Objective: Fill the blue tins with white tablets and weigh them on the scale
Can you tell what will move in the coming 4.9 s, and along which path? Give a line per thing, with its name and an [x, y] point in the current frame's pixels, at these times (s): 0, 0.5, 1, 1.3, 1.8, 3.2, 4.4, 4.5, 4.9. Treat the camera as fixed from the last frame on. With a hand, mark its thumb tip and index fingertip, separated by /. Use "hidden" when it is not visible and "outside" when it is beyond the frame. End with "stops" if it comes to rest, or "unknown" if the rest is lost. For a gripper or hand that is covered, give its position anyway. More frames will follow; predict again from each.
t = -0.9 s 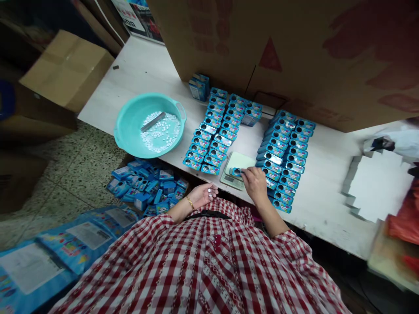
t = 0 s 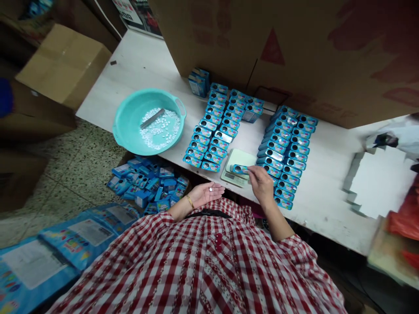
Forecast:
blue tin: [240, 169] [242, 170] [249, 120] [252, 116] stops
blue tin: [265, 177] [265, 177] [265, 177] [265, 177] [261, 179] [244, 168] stops
few white tablets: [211, 188] [205, 186] [199, 183] [200, 183] [209, 187] [204, 189] hidden hidden hidden
left hand: [213, 183]/[220, 186] [208, 180]/[213, 182] [202, 177]/[207, 178] [203, 178]/[208, 178] [212, 181]/[218, 183] [207, 184]/[212, 185] [210, 152]/[213, 146] [189, 143]/[189, 136] [169, 144]/[153, 132]
right hand: [249, 173]/[247, 169] [246, 175]/[247, 161] [253, 126]/[254, 120] [267, 148]/[265, 142] [265, 186]/[261, 183] [258, 177]/[252, 169] [263, 184]/[259, 179] [260, 184]/[258, 179] [251, 193]/[252, 187]

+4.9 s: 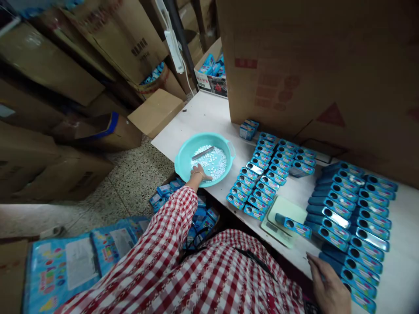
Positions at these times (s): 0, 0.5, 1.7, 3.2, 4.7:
handful of white tablets: hidden [220, 169] [263, 237] [251, 242] [243, 230]
left hand: [214, 179]/[202, 165] [222, 174]/[224, 169] [267, 226]/[274, 229] [255, 235]/[261, 234] [245, 223]/[250, 221]
right hand: [309, 265]/[307, 255] [296, 259]/[292, 250] [270, 245]/[263, 238] [271, 277]/[265, 273] [317, 191]/[316, 181]

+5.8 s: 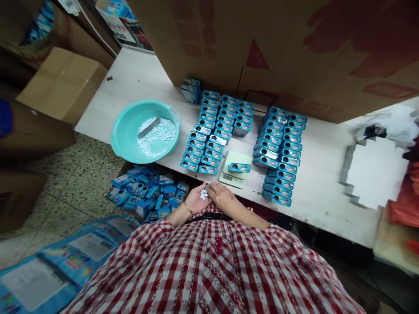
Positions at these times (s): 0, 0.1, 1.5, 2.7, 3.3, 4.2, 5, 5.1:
blue tin: [240, 167] [240, 167] [240, 167] [240, 167] [239, 159] [241, 132] stops
blue tin: [267, 161] [267, 161] [267, 161] [267, 161] [267, 161] [261, 165] [240, 170] [240, 170]
handful of white tablets: [204, 194] [203, 196] [211, 188] [209, 194] [208, 189] [209, 191] [205, 194] [207, 194]
left hand: [207, 183]/[215, 183] [207, 185]/[216, 184] [214, 180]/[221, 179] [214, 185]/[219, 184] [211, 181]/[215, 183] [215, 184]/[218, 186] [211, 184]/[216, 184] [211, 184]/[214, 186]
right hand: [210, 196]/[205, 190] [209, 198]/[204, 194] [226, 183]/[221, 178] [221, 188]/[217, 187] [242, 161]/[242, 152] [267, 170]/[265, 167] [211, 195]/[207, 191] [212, 194]/[208, 191]

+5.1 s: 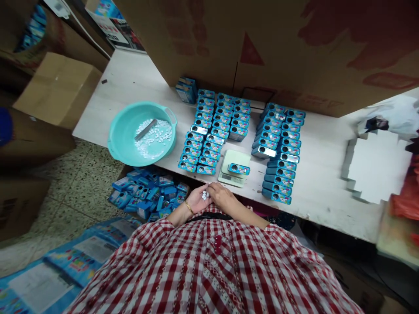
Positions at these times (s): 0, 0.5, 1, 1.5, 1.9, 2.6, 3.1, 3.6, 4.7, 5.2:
handful of white tablets: [205, 194] [212, 191] [215, 189] [210, 193] [206, 196] [206, 194] hidden hidden hidden hidden
left hand: [209, 184]/[213, 186] [217, 182]/[219, 183] [219, 181]/[226, 182] [212, 182]/[221, 181] [211, 185]/[217, 185] [210, 183]/[219, 184] [204, 179]/[218, 180] [213, 182]/[222, 185] [161, 148]/[160, 144] [169, 149]/[164, 139]
right hand: [210, 195]/[206, 192] [218, 190]/[214, 189] [238, 169]/[235, 169] [215, 195]/[209, 190] [213, 195]/[210, 193] [221, 186]/[216, 183] [206, 196]/[202, 194] [217, 194]/[213, 193] [264, 171]/[262, 168] [225, 179]/[218, 174]

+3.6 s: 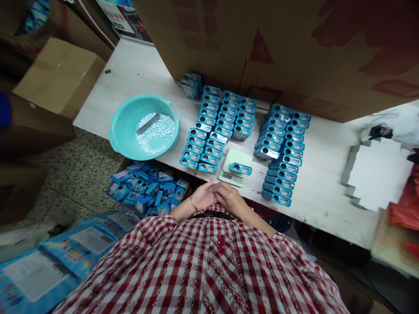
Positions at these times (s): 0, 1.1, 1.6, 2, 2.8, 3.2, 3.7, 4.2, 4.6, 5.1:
handful of white tablets: hidden hidden hidden hidden [167, 132] [151, 136] [218, 189] [225, 191] [233, 180] [226, 182]
left hand: [214, 181]/[223, 184] [163, 143]/[162, 139] [171, 144]/[167, 134] [171, 135]/[160, 124] [174, 130]/[173, 131] [145, 127]/[149, 129] [221, 181]/[224, 185] [229, 183]/[234, 184] [235, 173]/[241, 173] [228, 174]/[234, 175]
right hand: [218, 192]/[214, 192] [267, 172]/[264, 169] [226, 178]/[219, 173] [232, 178]/[227, 171] [227, 195]/[228, 188] [224, 194]/[221, 189] [218, 200]/[214, 191] [230, 194]/[226, 191] [250, 176]/[247, 174] [253, 170]/[250, 168]

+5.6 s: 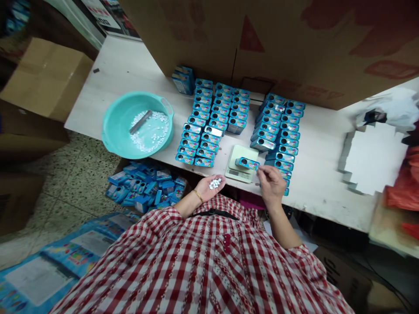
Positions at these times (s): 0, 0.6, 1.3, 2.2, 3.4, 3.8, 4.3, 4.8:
blue tin: [247, 163] [247, 163] [235, 130] stops
blue tin: [265, 143] [265, 143] [262, 137] [246, 161] stops
handful of white tablets: [215, 183] [217, 189] [206, 183] [216, 184] [225, 171] [212, 175] [208, 180] [205, 182]
left hand: [216, 176]/[221, 176] [221, 181]/[225, 184] [209, 175]/[212, 177] [221, 180]/[224, 175] [231, 168]/[238, 161] [216, 171]/[220, 167] [212, 176]/[214, 172] [210, 176]/[212, 174]
right hand: [258, 172]/[255, 169] [248, 169]/[250, 158] [249, 139]/[248, 134] [223, 183]/[220, 175] [243, 161]/[240, 160] [265, 161]/[261, 158] [257, 166]/[259, 157] [247, 167]/[249, 154]

